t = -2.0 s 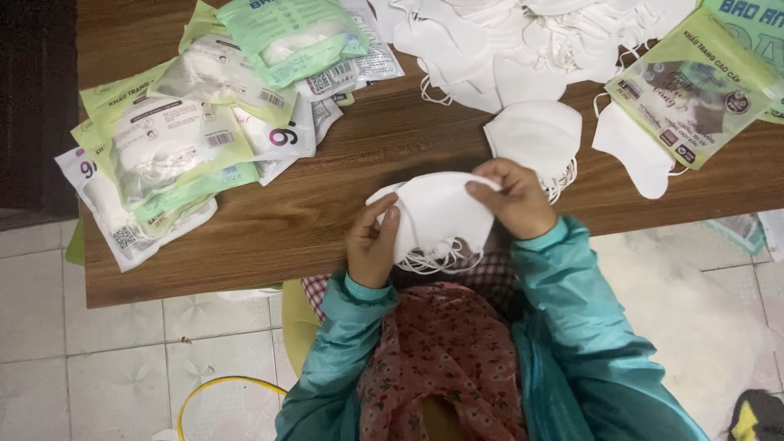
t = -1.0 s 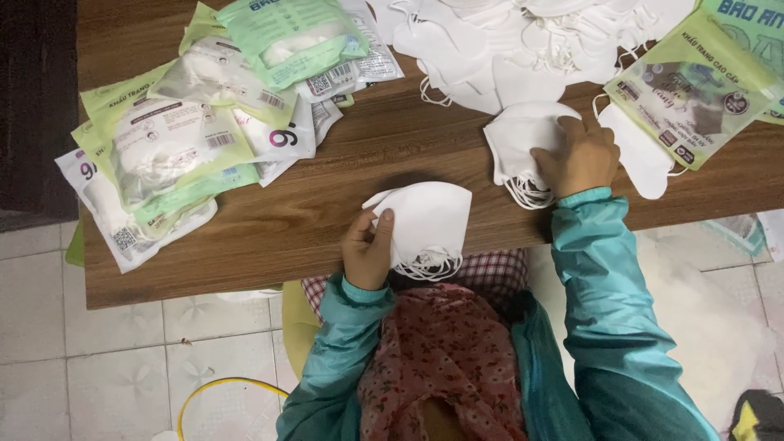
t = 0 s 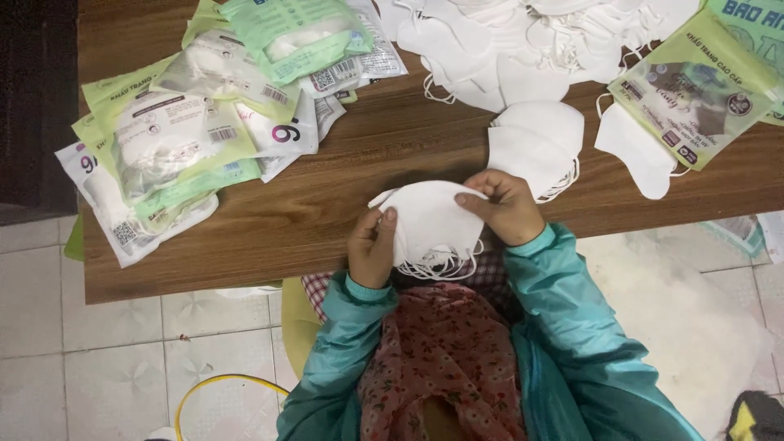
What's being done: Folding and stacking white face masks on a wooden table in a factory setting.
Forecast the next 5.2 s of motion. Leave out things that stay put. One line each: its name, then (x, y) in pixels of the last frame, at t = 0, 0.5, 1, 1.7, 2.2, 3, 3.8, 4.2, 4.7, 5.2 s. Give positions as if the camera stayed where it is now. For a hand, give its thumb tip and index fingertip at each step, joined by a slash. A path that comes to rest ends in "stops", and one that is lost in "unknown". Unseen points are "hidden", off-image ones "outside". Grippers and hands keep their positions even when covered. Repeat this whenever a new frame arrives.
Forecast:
thick stack of white face masks: (426, 225) (425, 224) (424, 224) (428, 226) (428, 223) (423, 222) (420, 239) (418, 211) (424, 207) (420, 226)
white folded face mask: (529, 154) (519, 159) (519, 163) (438, 220) hidden hidden hidden hidden hidden hidden
white folded face mask: hidden hidden hidden (540, 136) (538, 137) (504, 160) hidden hidden hidden hidden
left hand: (390, 213)/(395, 207) (381, 210)/(390, 207) (381, 209)/(389, 208) (386, 213)/(392, 210) (385, 212)/(389, 212) (383, 210)/(390, 207) (389, 215)/(384, 199) (366, 221)/(389, 189) (365, 219)/(387, 190) (351, 215)/(380, 186)
right hand: (459, 198)/(463, 189) (531, 159)/(544, 135) (542, 156)/(556, 152) (457, 198)/(459, 192) (560, 128)/(590, 105) (541, 141)/(557, 132) (440, 238)/(442, 214) (431, 218)/(448, 191) (429, 224)/(444, 192) (438, 231)/(441, 203)

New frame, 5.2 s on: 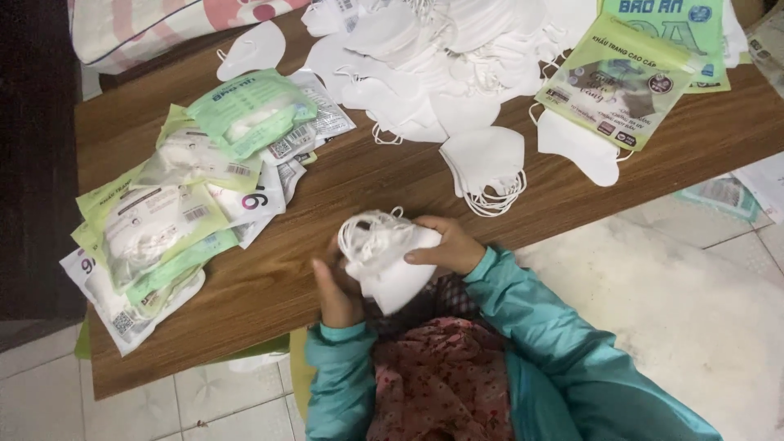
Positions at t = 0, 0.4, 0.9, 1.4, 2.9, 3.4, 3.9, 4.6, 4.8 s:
thick stack of white face masks: (388, 257) (390, 285) (368, 248) (381, 259) stops
left hand: (315, 259)/(343, 228) (381, 311)/(357, 242) (353, 241)/(352, 232) (351, 248)/(353, 234) (357, 247)/(363, 234) (353, 240)/(363, 228) (355, 245)/(361, 233) (353, 241)/(360, 230) (352, 239)/(359, 227)
right hand: (405, 259)/(404, 233) (392, 280)/(388, 258) (414, 238)/(404, 226) (409, 240)/(402, 231) (398, 252)/(398, 209) (407, 272)/(401, 239) (398, 267)/(408, 208) (407, 256)/(395, 234) (396, 271)/(397, 233)

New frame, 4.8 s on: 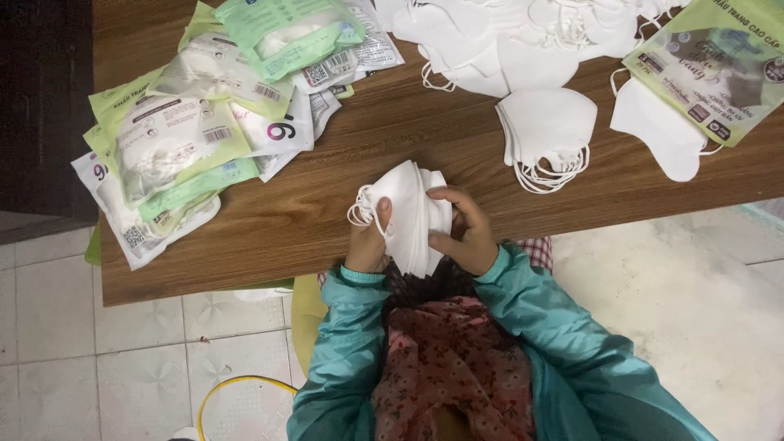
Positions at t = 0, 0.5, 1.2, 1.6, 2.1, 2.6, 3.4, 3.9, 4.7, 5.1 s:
left hand: (385, 194)/(394, 181) (378, 196)/(386, 184) (386, 196)/(392, 184) (385, 199)/(391, 189) (387, 199)/(394, 189) (383, 197)/(390, 188) (391, 201)/(395, 193) (389, 197)/(394, 189) (390, 199)/(396, 190) (408, 211)/(400, 193)
right hand: (427, 236)/(435, 195) (433, 236)/(436, 190) (433, 231)/(431, 198) (432, 224)/(447, 178) (439, 221)/(433, 200) (431, 233)/(431, 202) (435, 220)/(435, 198) (434, 220)/(432, 198) (433, 224)/(430, 198) (443, 213)/(470, 156)

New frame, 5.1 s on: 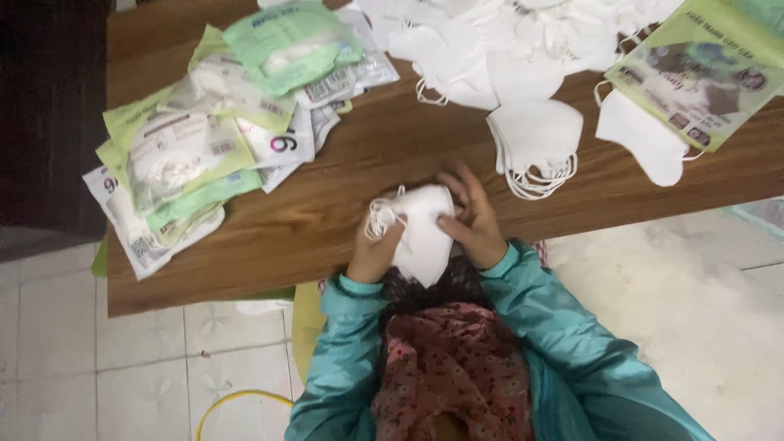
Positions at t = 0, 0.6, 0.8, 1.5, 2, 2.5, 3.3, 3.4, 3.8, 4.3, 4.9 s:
thick stack of white face masks: (416, 230) (411, 204) (413, 203) (415, 219) (338, 186) (332, 192) (390, 206) (426, 184) (479, 164) (471, 168) (468, 171)
yellow-green plastic mask pouch: (696, 74) (696, 74) (696, 74) (696, 74) (710, 64) (696, 5) (375, 221) (375, 221) (366, 211) (356, 213) (359, 219)
left hand: (405, 216)/(397, 199) (419, 237)/(368, 180) (424, 233)/(360, 187) (406, 225)/(399, 219) (365, 211)/(362, 195) (360, 216)/(357, 196) (409, 246)/(407, 260) (419, 240)/(402, 219) (431, 233)/(404, 196) (431, 222)/(400, 184) (461, 267)/(426, 193)
right hand: (438, 217)/(463, 163) (437, 210)/(442, 180) (438, 205)/(443, 176) (467, 210)/(467, 181) (667, 123)/(695, 100) (681, 73)/(679, 79) (391, 220)/(393, 182) (424, 200)/(438, 164) (477, 174)/(493, 153) (467, 172)/(483, 153) (470, 172)/(480, 155)

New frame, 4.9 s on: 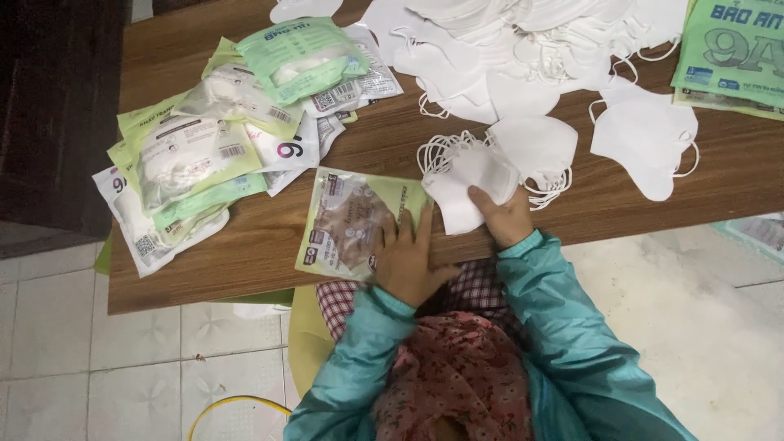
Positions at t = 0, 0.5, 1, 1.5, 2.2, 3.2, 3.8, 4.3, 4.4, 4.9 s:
thick stack of white face masks: (468, 183) (465, 182) (465, 199) (411, 230) (415, 259) (398, 240) hidden hidden hidden hidden
yellow-green plastic mask pouch: (363, 225) (363, 237) (362, 245) (359, 248) (355, 238) (426, 240) (285, 228) (158, 142) stops
left hand: (460, 276)/(427, 202) (411, 271)/(414, 232) (409, 239)/(403, 226) (394, 231)/(389, 216) (387, 248)/(384, 228) (394, 272)/(372, 251) (273, 256)/(239, 251) (190, 189)/(160, 142) (253, 203)/(212, 149) (424, 238)/(421, 215)
right hand: (470, 184)/(480, 168) (470, 184)/(478, 169) (470, 203)/(482, 171) (415, 228)/(410, 211) (409, 248)/(405, 241) (404, 244)/(398, 236) (399, 231)/(392, 232) (418, 245)/(415, 233) (434, 236)/(432, 221) (532, 159)/(560, 129)

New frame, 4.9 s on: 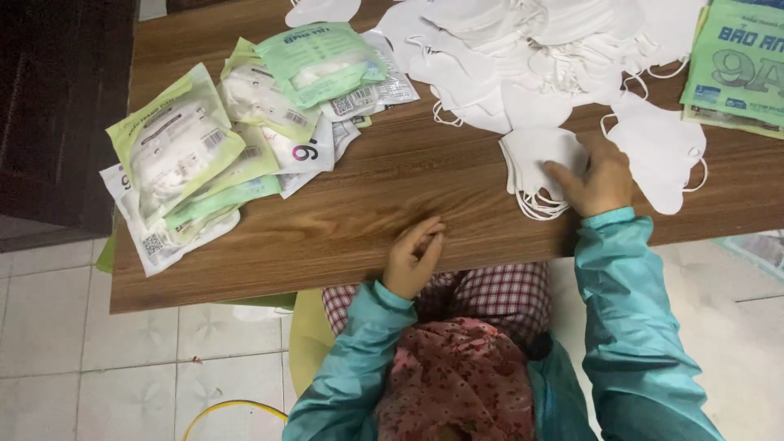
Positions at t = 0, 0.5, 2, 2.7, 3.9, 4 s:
small stack of white face masks: (541, 165) (489, 185) (487, 178) stops
white folded face mask: hidden hidden (442, 231) (442, 235) (426, 239) (427, 239)
white folded face mask: hidden hidden (489, 177) (483, 182) (463, 216) (458, 220)
left hand: (442, 240)/(439, 217) (430, 225)/(434, 214) (405, 219)/(413, 207) (404, 214)/(410, 202) stops
right hand: (548, 165)/(576, 137) (487, 200)/(518, 148) (458, 209)/(461, 199) (487, 183)/(509, 145) (480, 201)/(483, 199) (477, 204)/(482, 202)

